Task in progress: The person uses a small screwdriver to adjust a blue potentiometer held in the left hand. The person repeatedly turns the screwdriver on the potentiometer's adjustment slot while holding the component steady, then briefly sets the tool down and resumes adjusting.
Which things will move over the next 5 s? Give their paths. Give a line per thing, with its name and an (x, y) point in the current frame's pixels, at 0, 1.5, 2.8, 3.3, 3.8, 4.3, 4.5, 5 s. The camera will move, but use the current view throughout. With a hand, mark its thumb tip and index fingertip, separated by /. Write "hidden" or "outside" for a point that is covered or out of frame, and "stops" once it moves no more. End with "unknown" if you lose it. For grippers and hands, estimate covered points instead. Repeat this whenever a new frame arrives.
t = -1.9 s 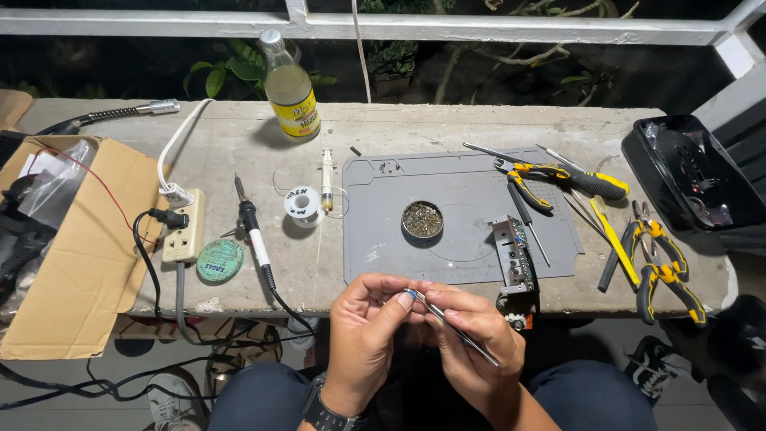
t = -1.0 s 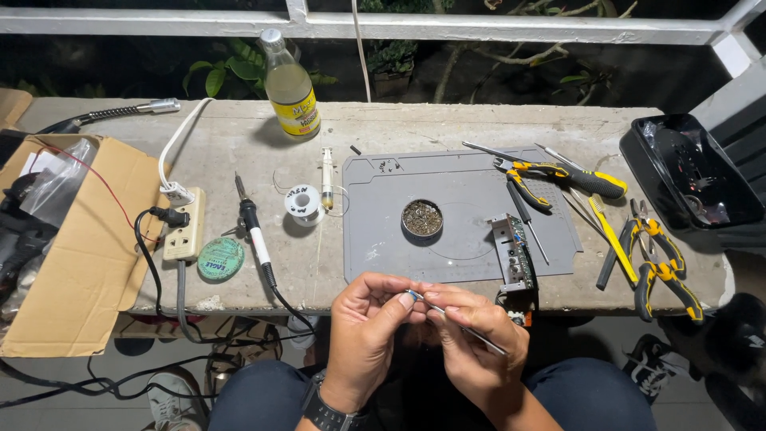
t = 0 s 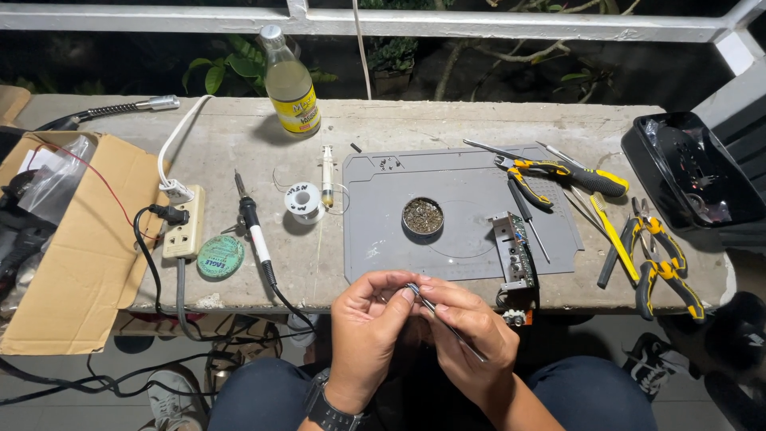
small blue potentiometer: (410, 287) (410, 290) (406, 280) (407, 283) (410, 285) (409, 283) (409, 282) (428, 287)
thin metal screwdriver-like tool: (451, 326) (453, 326) (476, 298) (473, 301) (468, 304) (476, 300) (477, 300) (471, 302)
left hand: (411, 290)/(412, 282) (409, 293)/(408, 287) (398, 281)/(410, 267) (400, 282)/(414, 266) (402, 282)/(408, 272) (405, 285)/(411, 274) (405, 284)/(413, 273) (425, 293)/(424, 278)
right hand: (424, 314)/(438, 315) (429, 313)/(438, 316) (450, 297)/(457, 287) (446, 302)/(452, 288) (440, 305)/(447, 291) (447, 300)/(457, 287) (461, 300)/(459, 292) (442, 291)/(436, 289)

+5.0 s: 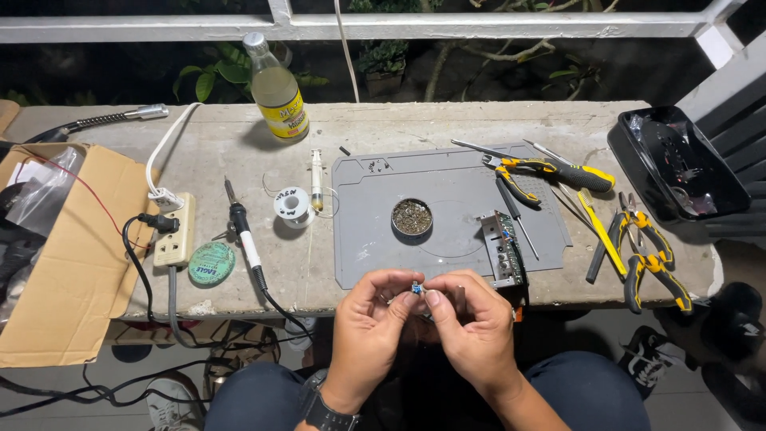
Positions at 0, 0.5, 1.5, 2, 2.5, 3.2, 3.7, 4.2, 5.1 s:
thin metal screwdriver-like tool: (460, 302) (451, 309) (450, 304) (448, 299) (450, 298) (443, 305) stops
left hand: (414, 294)/(412, 279) (409, 293)/(411, 291) (415, 297)/(414, 288) (412, 295)/(412, 284) (409, 291)/(410, 282) (409, 293)/(409, 292) (411, 295)/(410, 293) (407, 290)/(408, 290) (400, 283)/(413, 286)

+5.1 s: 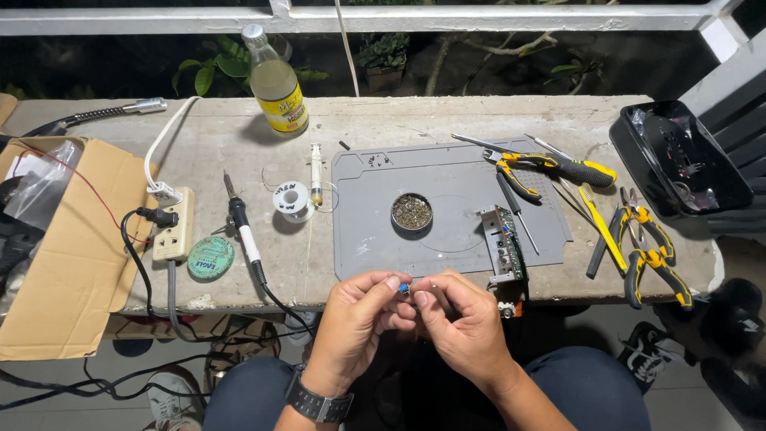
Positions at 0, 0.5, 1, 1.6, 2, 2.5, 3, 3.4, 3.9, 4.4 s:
small blue potentiometer: (403, 289) (394, 278) (387, 273) (393, 275) (395, 277) (396, 275) (405, 288) (410, 297) (409, 292) (414, 285)
thin metal screwdriver-like tool: (442, 298) (463, 276) (461, 264) (451, 287) (447, 287) (449, 288) (468, 283) (444, 301) (439, 296) (444, 281)
left hand: (399, 279)/(411, 282) (388, 273)/(396, 273) (380, 268)/(395, 263) (385, 271)/(395, 268) (388, 272)/(398, 268) (389, 273)/(401, 265) (398, 283)/(413, 276) (404, 292)/(403, 271) (404, 289)/(402, 279) (399, 287)/(398, 279)
right hand: (420, 294)/(412, 293) (457, 282)/(431, 273) (452, 272)/(455, 256) (425, 291)/(436, 281) (422, 290)/(433, 282) (423, 292)/(436, 283) (452, 289)/(440, 286) (416, 300)/(405, 283) (413, 297)/(400, 289) (425, 286)/(405, 284)

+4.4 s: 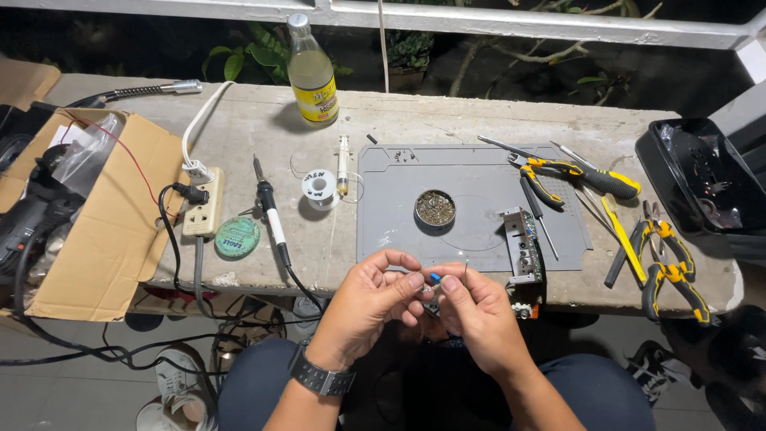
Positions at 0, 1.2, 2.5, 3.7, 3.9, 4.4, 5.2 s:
small blue potentiometer: (434, 278) (443, 269) (439, 265) (431, 269) (430, 269) (429, 260) (419, 262)
thin metal screwdriver-like tool: (464, 277) (468, 268) (469, 262) (462, 261) (463, 261) (463, 257) (434, 262)
small metal potentiometer shaft piece: (419, 291) (417, 282) (414, 279) (415, 281) (415, 279) (415, 282) (406, 276)
left hand: (422, 278)/(420, 271) (414, 270)/(424, 275) (410, 269)/(417, 268) (410, 270)/(425, 267) (407, 272)/(420, 265) (408, 273)/(419, 271) (401, 266)/(411, 266)
right hand: (446, 280)/(426, 276) (451, 268)/(430, 268) (446, 266)/(427, 260) (440, 263)/(420, 265) (440, 264)/(422, 263) (438, 257)/(428, 255) (433, 268)/(428, 256)

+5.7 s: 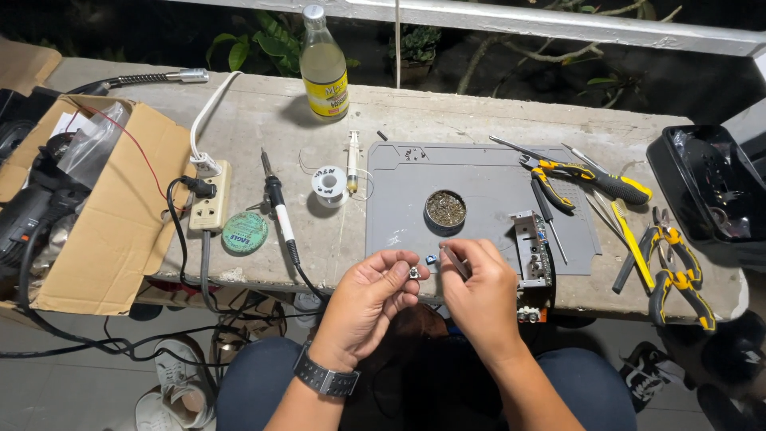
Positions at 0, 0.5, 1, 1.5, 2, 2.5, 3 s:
thin metal screwdriver-like tool: (456, 262) (472, 282) (468, 284) (461, 284) (456, 281) (457, 280) (463, 276)
small metal potentiometer shaft piece: (414, 272) (417, 274) (424, 273) (429, 274) stops
left hand: (409, 265)/(417, 260) (414, 267)/(423, 261) (419, 271)/(422, 258) (424, 273)/(422, 258) (429, 277)/(425, 262) (431, 278)/(427, 262) (419, 268)/(420, 258)
right hand: (447, 256)/(440, 249) (444, 271)/(434, 268) (442, 272)/(436, 267) (442, 274)/(436, 276) (441, 276)/(439, 280) (446, 281)/(441, 284) (447, 275)/(444, 280)

